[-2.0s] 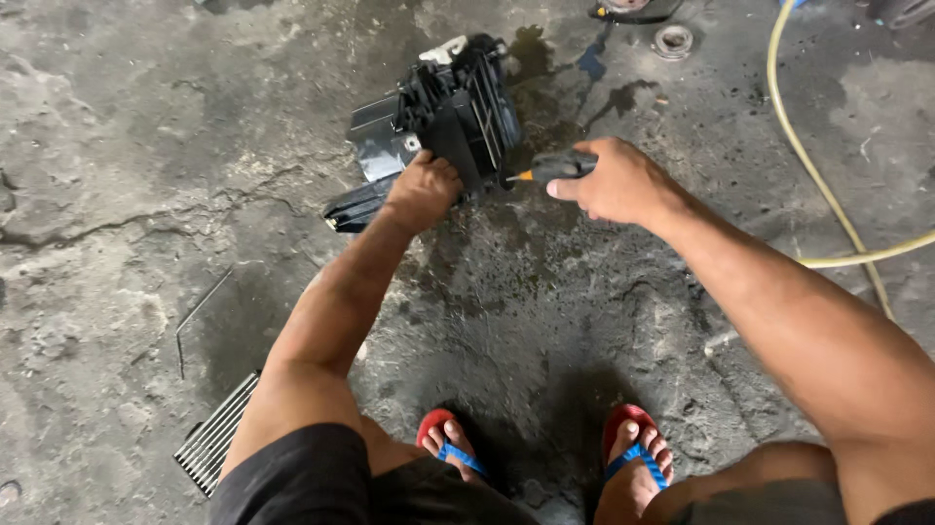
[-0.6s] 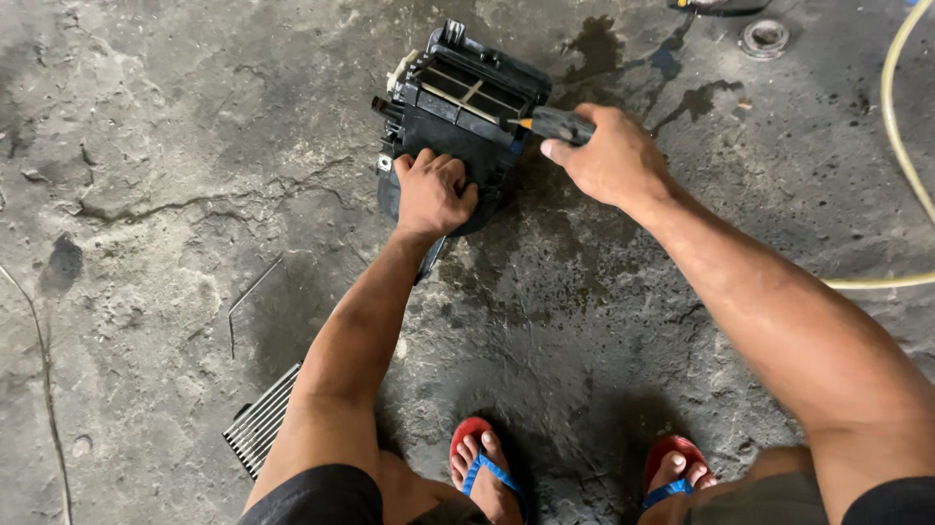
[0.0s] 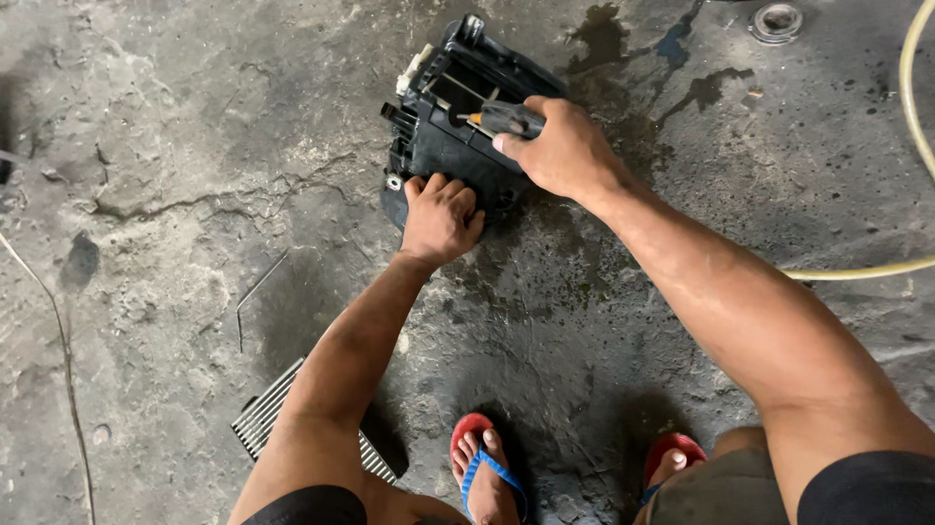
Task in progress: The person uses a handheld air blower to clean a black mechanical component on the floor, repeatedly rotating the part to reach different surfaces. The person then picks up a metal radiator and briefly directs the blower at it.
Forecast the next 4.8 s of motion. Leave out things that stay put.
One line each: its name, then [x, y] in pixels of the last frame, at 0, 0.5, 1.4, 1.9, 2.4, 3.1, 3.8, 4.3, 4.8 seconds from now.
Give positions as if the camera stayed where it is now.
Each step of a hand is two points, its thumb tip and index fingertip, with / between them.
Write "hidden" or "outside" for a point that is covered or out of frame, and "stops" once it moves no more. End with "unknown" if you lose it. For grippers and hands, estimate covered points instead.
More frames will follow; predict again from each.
black plastic blower housing: [465, 128] [468, 138] [439, 145] [397, 180] [397, 188] [403, 184] [449, 203] stops
gray air blow gun with orange tip: [508, 118] [583, 90] [603, 129] [534, 172] [529, 183] [563, 230] [654, 172] [621, 177] [633, 164]
left hand: [480, 215]/[464, 216] [478, 221]/[464, 222] [451, 201]/[435, 204] [401, 227]/[396, 234] [417, 172]/[400, 172] [454, 139]/[427, 67] [525, 189]/[529, 123] [531, 187]/[525, 121] [527, 188]/[523, 118]
right hand: [504, 142]/[517, 136] [565, 106]/[583, 102] [588, 158]/[590, 151] [531, 199]/[530, 180] [523, 204]/[530, 201] [552, 254]/[566, 250] [633, 210]/[651, 208] [610, 217]/[617, 210] [620, 198]/[632, 188]

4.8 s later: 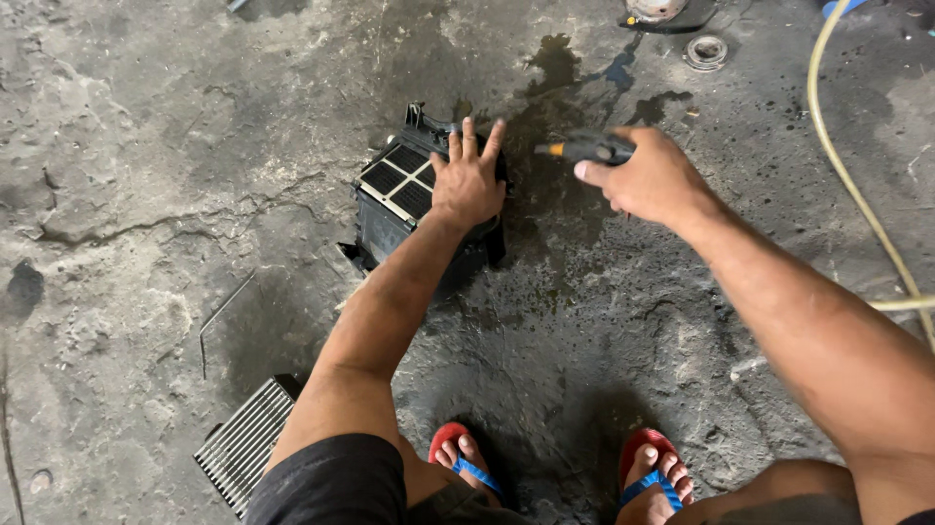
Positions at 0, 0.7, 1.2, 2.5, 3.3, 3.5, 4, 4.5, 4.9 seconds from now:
black plastic blower housing: [424, 201] [454, 214] [435, 208] [420, 187] [422, 183] [421, 183] [421, 194] [420, 188] [424, 179]
gray air blow gun with orange tip: [593, 149] [638, 130] [637, 119] [554, 131] [548, 155] [548, 160] [560, 113] [543, 179] [547, 205]
left hand: [500, 185]/[493, 121] [535, 251]/[561, 190] [511, 189]/[506, 140] [464, 174]/[448, 104] [461, 175]/[448, 106] [461, 175]/[448, 106] [461, 182]/[448, 113] [474, 180]/[448, 114] [469, 190]/[449, 110]
right hand: [585, 177]/[594, 171] [627, 157]/[640, 165] [617, 149]/[630, 154] [542, 146]/[543, 144] [540, 174]/[544, 178] [541, 182]/[546, 184] [547, 142]/[552, 146] [541, 209]/[545, 202] [546, 231]/[553, 227]

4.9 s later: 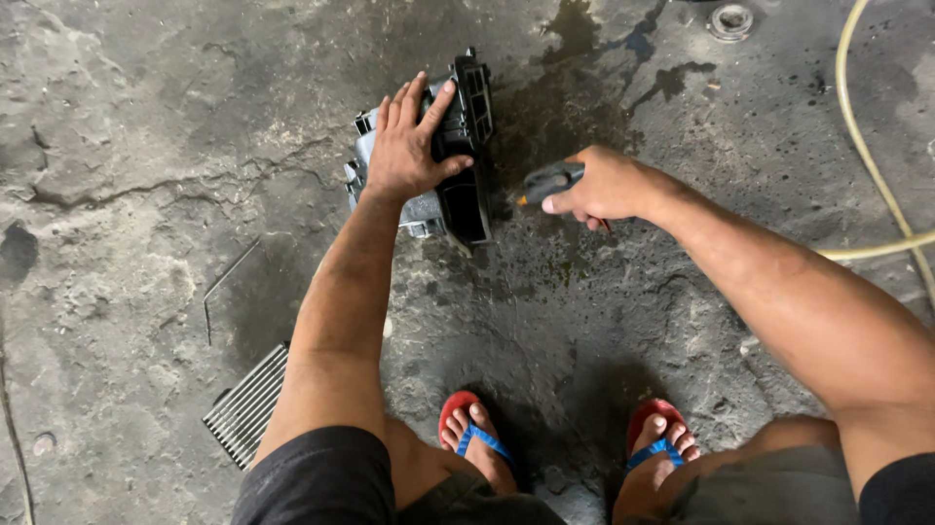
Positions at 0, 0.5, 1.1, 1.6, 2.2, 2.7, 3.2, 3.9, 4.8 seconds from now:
black plastic blower housing: [424, 155] [426, 147] [442, 148] [456, 146] [462, 152] [476, 153] [472, 154] [483, 153] [488, 156]
gray air blow gun with orange tip: [551, 181] [552, 189] [546, 164] [560, 184] [556, 175] [546, 191] [571, 132] [585, 139] [607, 126]
left hand: [470, 167]/[450, 81] [465, 141]/[440, 60] [492, 139]/[455, 63] [513, 146]/[502, 72] [505, 149]/[498, 84] [507, 159]/[513, 97] [489, 190]/[477, 111] [508, 199]/[502, 122] [510, 204]/[515, 149]
right hand: [550, 207]/[556, 203] [556, 211]/[564, 197] [540, 191]/[554, 188] [559, 204]/[569, 188] [555, 201]/[569, 193] [542, 214]/[556, 205] [558, 165]/[571, 162] [575, 168]/[586, 162] [596, 160]/[606, 156]

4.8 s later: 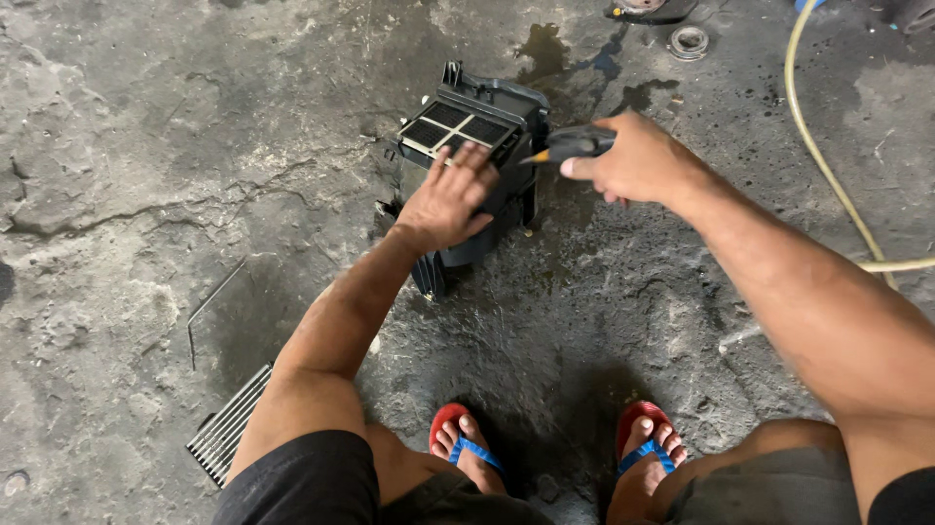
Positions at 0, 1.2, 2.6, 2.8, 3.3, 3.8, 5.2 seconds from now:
black plastic blower housing: [465, 172] [459, 165] [424, 155] [450, 166] [460, 168] stops
gray air blow gun with orange tip: [577, 143] [570, 188] [489, 172] [511, 168] [554, 145] [553, 154] [552, 170]
left hand: [488, 218]/[491, 165] [529, 224]/[533, 208] [450, 231]/[464, 218] [481, 236]/[499, 223] [495, 242]/[511, 229] [489, 243]/[511, 229] [482, 244]/[509, 225]
right hand: [568, 174]/[577, 170] [566, 208]/[580, 192] [492, 190]/[512, 184] [512, 187]/[530, 175] [549, 164]/[569, 163] [548, 175]/[567, 159] [549, 203]/[562, 206]

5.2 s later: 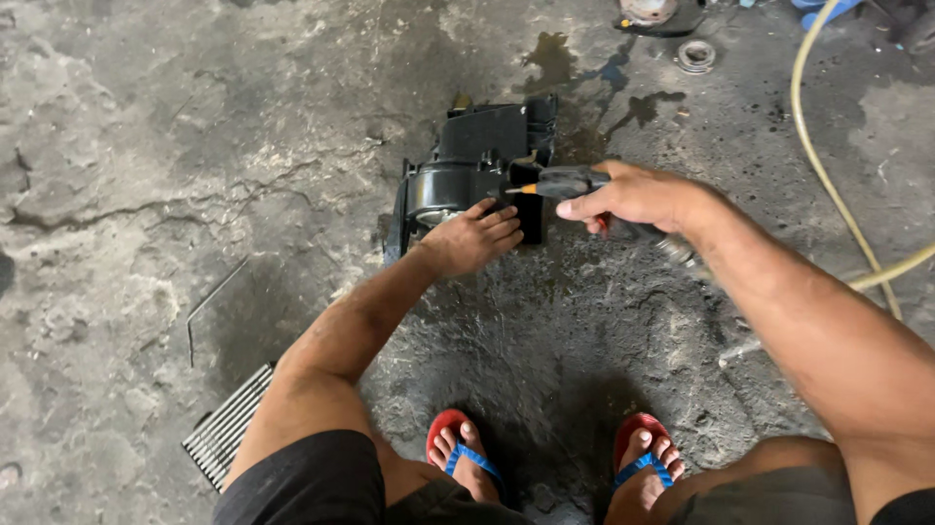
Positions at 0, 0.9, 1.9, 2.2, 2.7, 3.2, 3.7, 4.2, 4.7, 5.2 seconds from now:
gray air blow gun with orange tip: [567, 182] [511, 264] [535, 243] [539, 237] [555, 212] [541, 214] [547, 215] [547, 216] [546, 219] [536, 221]
left hand: [492, 250]/[520, 233] [474, 247]/[431, 221] [499, 232]/[495, 240] [490, 235]/[483, 234] [473, 230]/[457, 215] [490, 263]/[461, 221] [501, 254]/[471, 238] [491, 250]/[483, 236] [489, 265]/[483, 238] [489, 270]/[486, 244]
right hand: [563, 215]/[575, 218] [538, 285]/[538, 268] [546, 263]/[559, 262] [552, 259]/[558, 258] [558, 239]/[567, 236] [543, 237]/[554, 233] [547, 239]/[562, 238] [548, 242]/[568, 247] [550, 244]/[569, 249] [541, 245]/[557, 250]

